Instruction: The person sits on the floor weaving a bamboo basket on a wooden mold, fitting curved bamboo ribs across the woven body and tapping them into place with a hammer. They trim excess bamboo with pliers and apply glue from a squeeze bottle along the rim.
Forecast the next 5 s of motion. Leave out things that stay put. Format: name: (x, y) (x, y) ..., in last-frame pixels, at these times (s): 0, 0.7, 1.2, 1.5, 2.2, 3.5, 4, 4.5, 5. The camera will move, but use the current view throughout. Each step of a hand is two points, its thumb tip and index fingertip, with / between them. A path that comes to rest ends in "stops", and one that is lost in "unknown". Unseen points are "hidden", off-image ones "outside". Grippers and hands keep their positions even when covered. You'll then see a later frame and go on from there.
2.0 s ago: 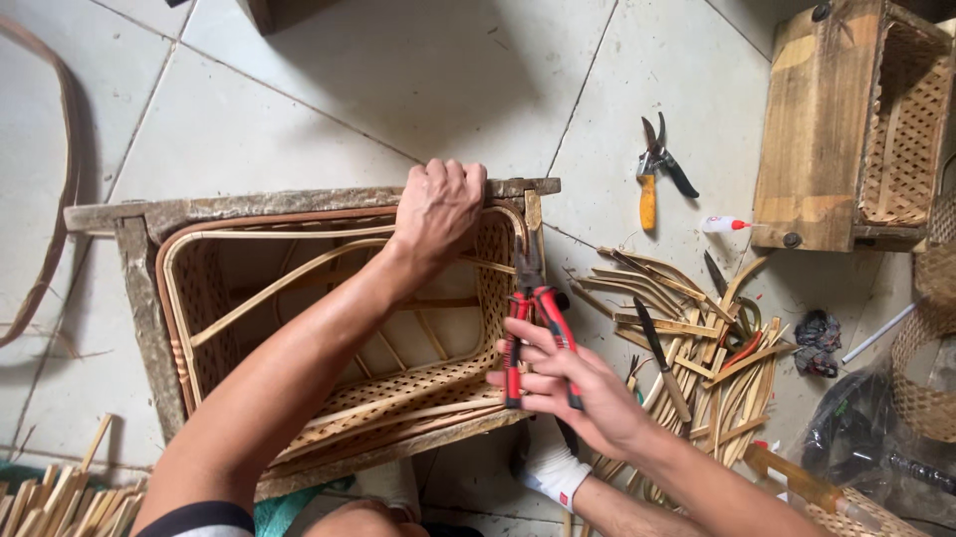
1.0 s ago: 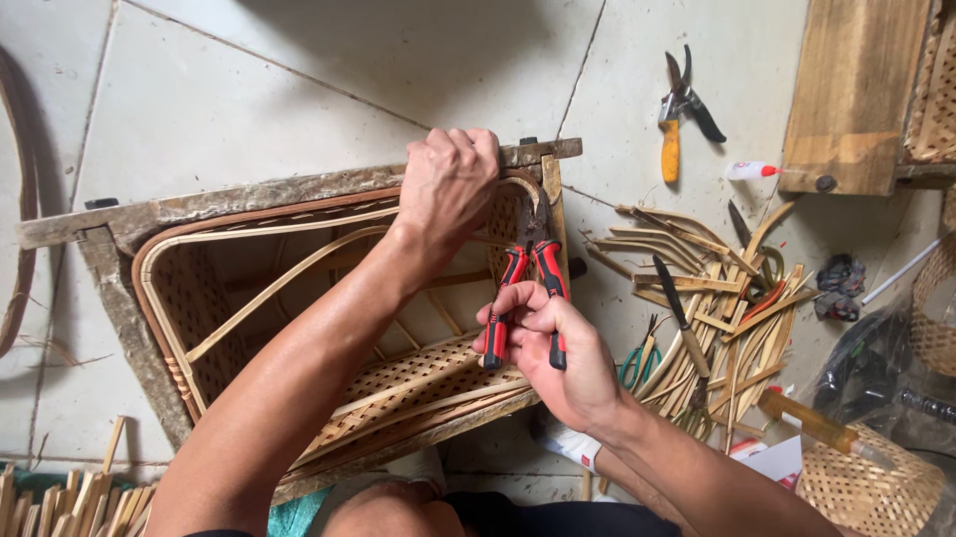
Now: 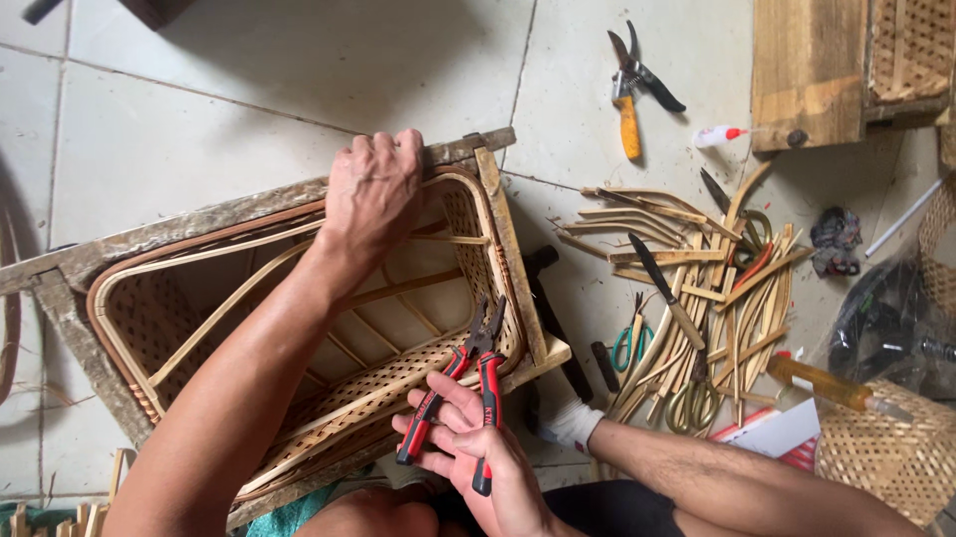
red-handled pliers: (471, 373) (490, 374) (668, 389) (623, 338) (583, 326) stops
long curved bamboo rib: hidden hidden hidden hidden (657, 257) (359, 243) (363, 241) (344, 238) (340, 243)
left hand: (414, 153)/(396, 140) (510, 254)/(497, 259) (491, 278)/(488, 278) (408, 458)/(391, 370) (345, 457)/(355, 394) (193, 371)/(130, 370) (188, 368)/(114, 362) (177, 374)/(117, 325) (200, 378)/(140, 320)
right hand: (464, 425)/(434, 367) (484, 427)/(455, 381) (668, 483)/(638, 423) (626, 367)/(630, 351) (577, 253)/(581, 236) (37, 324)/outside (87, 342)/(23, 333) (141, 357)/(109, 353) (126, 381)/(90, 378)

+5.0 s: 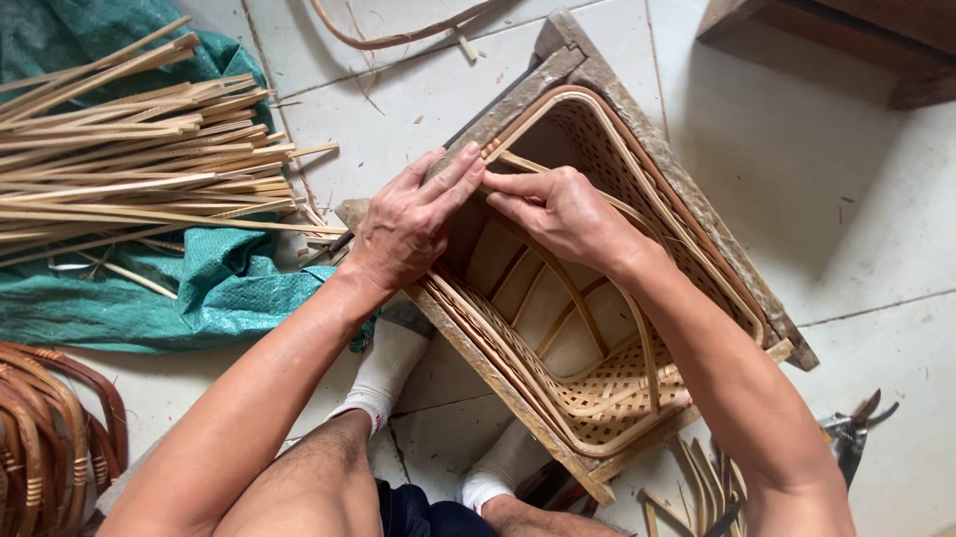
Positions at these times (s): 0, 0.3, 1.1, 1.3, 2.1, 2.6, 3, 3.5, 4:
red-handled pliers: (578, 516) (578, 516) (589, 508) (593, 518) outside outside (577, 516) (599, 520) outside
long curved bamboo rib: (624, 295) (602, 309) stops
left hand: (432, 214)/(481, 159) (475, 244)/(477, 200) (599, 467)/(578, 442) (601, 465)/(581, 444) (650, 473)/(630, 463) (680, 482)/(652, 455) (676, 477)/(654, 452) (663, 474)/(644, 452) (654, 471)/(638, 447)
right hand: (460, 189)/(444, 157) (684, 315)/(730, 279) (558, 515)/(606, 512) (568, 521)/(604, 521) outside outside outside/(528, 480) (546, 527)/(550, 486) outside/(542, 509)

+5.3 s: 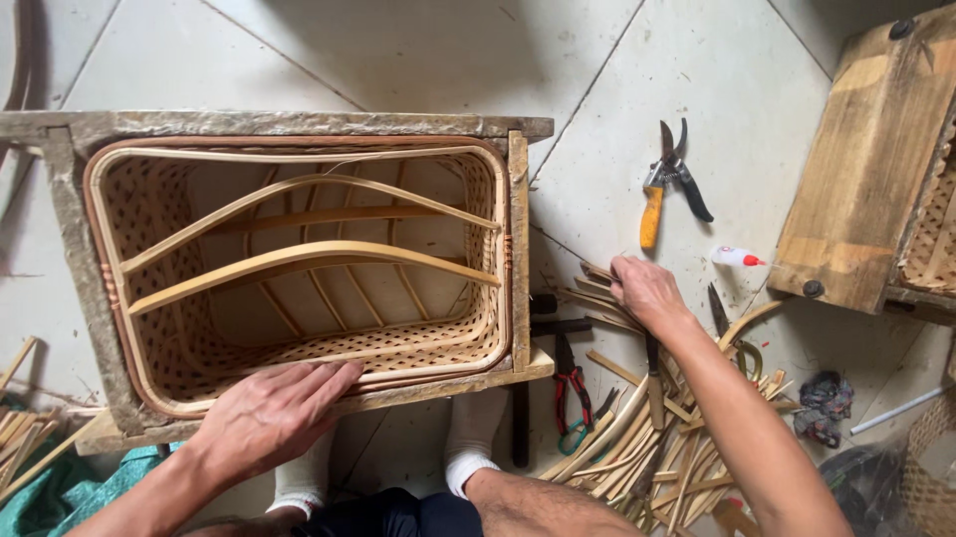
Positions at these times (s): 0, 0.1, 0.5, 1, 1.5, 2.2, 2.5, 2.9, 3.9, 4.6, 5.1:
dark hammer: (521, 395) (521, 395) (521, 395) (521, 395) (521, 395) (521, 395) (521, 395) (521, 395) (521, 395) (525, 402) (632, 337)
long curved bamboo rib: (600, 273) (618, 269) (721, 240) (268, 257) (302, 255) (331, 271) (285, 281) (264, 272) (334, 265) stops
left hand: (332, 416)/(351, 360) (333, 412)/(353, 356) (302, 372)/(255, 313) (184, 324)/(109, 302) (177, 322)/(104, 298) (176, 323)/(148, 286) (168, 328)/(138, 295) (169, 333)/(73, 296) (415, 164)/(332, 117) (425, 115)/(409, 107) (426, 114)/(413, 112)
right hand: (608, 274)/(611, 265) (612, 272)/(616, 265) (686, 190)/(698, 122) (117, 312)/(26, 290) (178, 303)/(109, 292) (205, 305)/(167, 294) (194, 307)/(127, 287) (186, 308)/(86, 257) (471, 161)/(473, 97) (540, 362)/(540, 339) (622, 338)/(617, 338)

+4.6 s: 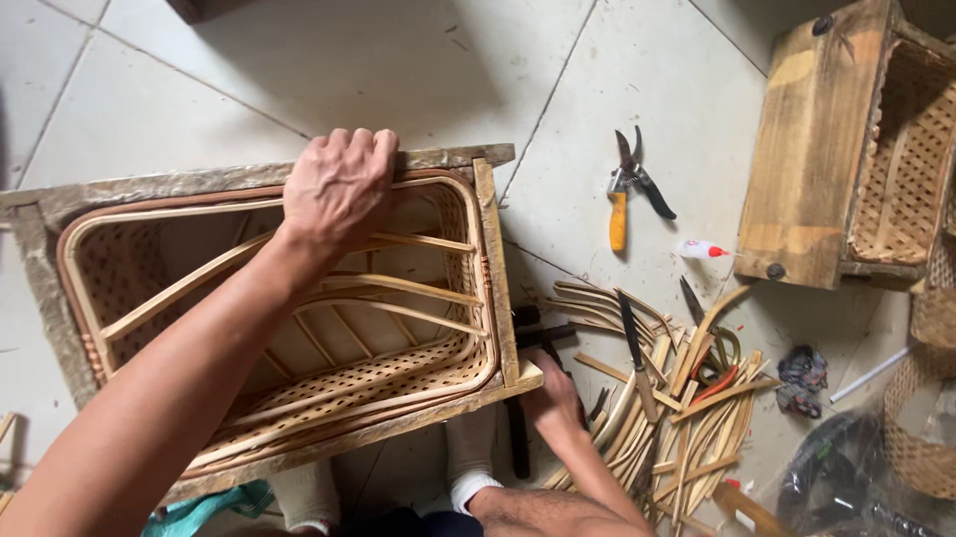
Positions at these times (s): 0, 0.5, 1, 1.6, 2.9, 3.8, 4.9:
dark hammer: (518, 410) (612, 335) (473, 198) (560, 357) (535, 431) (525, 429) (525, 429)
short curved bamboo rib: hidden hidden hidden hidden hidden (560, 305) (485, 305)
left hand: (390, 144)/(374, 138) (391, 143)/(379, 142) (407, 127)/(385, 135) (425, 150)/(388, 127) (324, 448)/(345, 384) (335, 423)/(359, 378) (384, 433)/(390, 391)
right hand: (529, 368)/(527, 346) (604, 337)/(599, 337) (500, 222)/(497, 175) (568, 380)/(565, 358) (543, 420)/(538, 399) (561, 287)/(557, 270) (488, 217)/(493, 178)

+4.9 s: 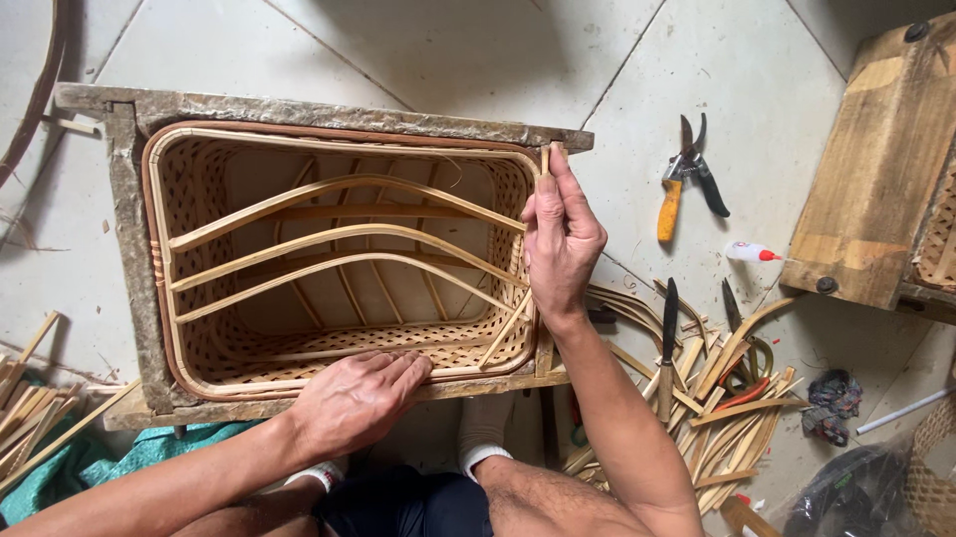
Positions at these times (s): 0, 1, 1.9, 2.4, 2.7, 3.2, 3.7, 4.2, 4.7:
short curved bamboo rib: (538, 276) (523, 248) (538, 235) stops
short curved bamboo rib: hidden hidden (607, 297) (667, 286) (604, 306) (478, 275) (465, 256) (458, 277) (488, 234)
left hand: (409, 395)/(420, 356) (469, 145)/(490, 86) (401, 249)/(432, 189) (338, 402)/(369, 353) (360, 397)/(372, 359) (365, 397)/(379, 361) (395, 168)/(423, 103) (393, 177)/(454, 146) (337, 368)/(344, 313)
right hand: (546, 188)/(556, 149) (506, 194)/(513, 157) (612, 282)/(615, 270) (665, 240)/(662, 233) (619, 240)/(637, 193) (484, 202)/(503, 160) (445, 191)/(453, 149) (426, 206)/(423, 174) (615, 263)/(617, 247)

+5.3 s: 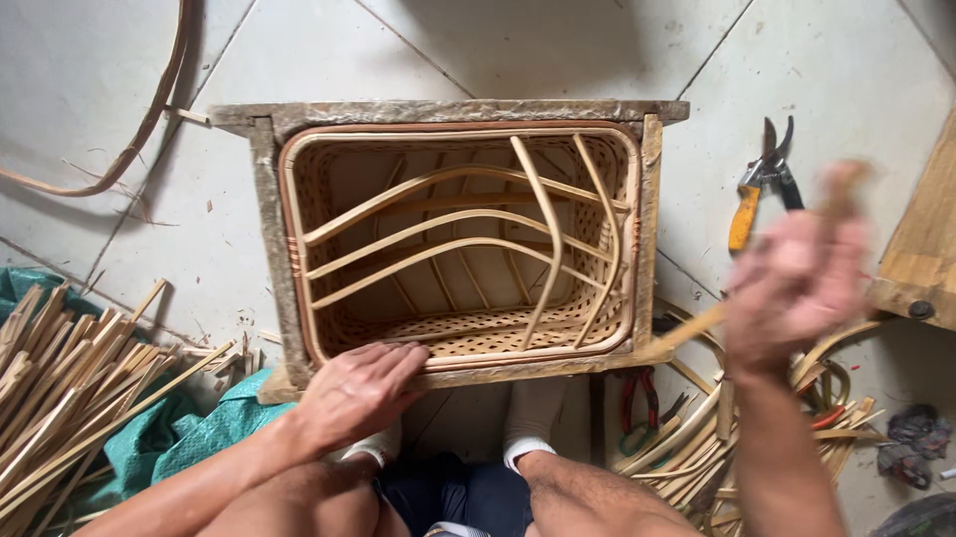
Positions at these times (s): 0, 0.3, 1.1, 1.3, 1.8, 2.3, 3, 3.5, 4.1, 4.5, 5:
short curved bamboo rib: (769, 283) (535, 260) (506, 260) (492, 262) (515, 249) stops
short curved bamboo rib: hidden hidden hidden hidden (679, 307) (638, 260) (454, 250) (449, 261) (453, 250) stops
short curved bamboo rib: hidden hidden hidden hidden hidden hidden hidden hidden hidden (721, 322) (563, 277)
left hand: (415, 395)/(417, 353) (434, 390)/(433, 351) (464, 171)/(515, 113) (439, 179)/(482, 125) (374, 409)/(376, 342) (383, 393)/(388, 340) (395, 387)/(400, 349) (405, 144)/(454, 107) (318, 231)/(340, 184) (343, 406)/(351, 358) (397, 394)/(399, 352)
right hand: (796, 243)/(829, 190) (548, 182)/(562, 133) (475, 183)/(477, 149) (447, 195)/(449, 159) (659, 302)/(665, 284) (648, 213)/(672, 159) (449, 182)/(457, 134) (419, 183)/(425, 148) (650, 211)/(635, 189) (700, 311)/(711, 295) (572, 185)/(592, 129)

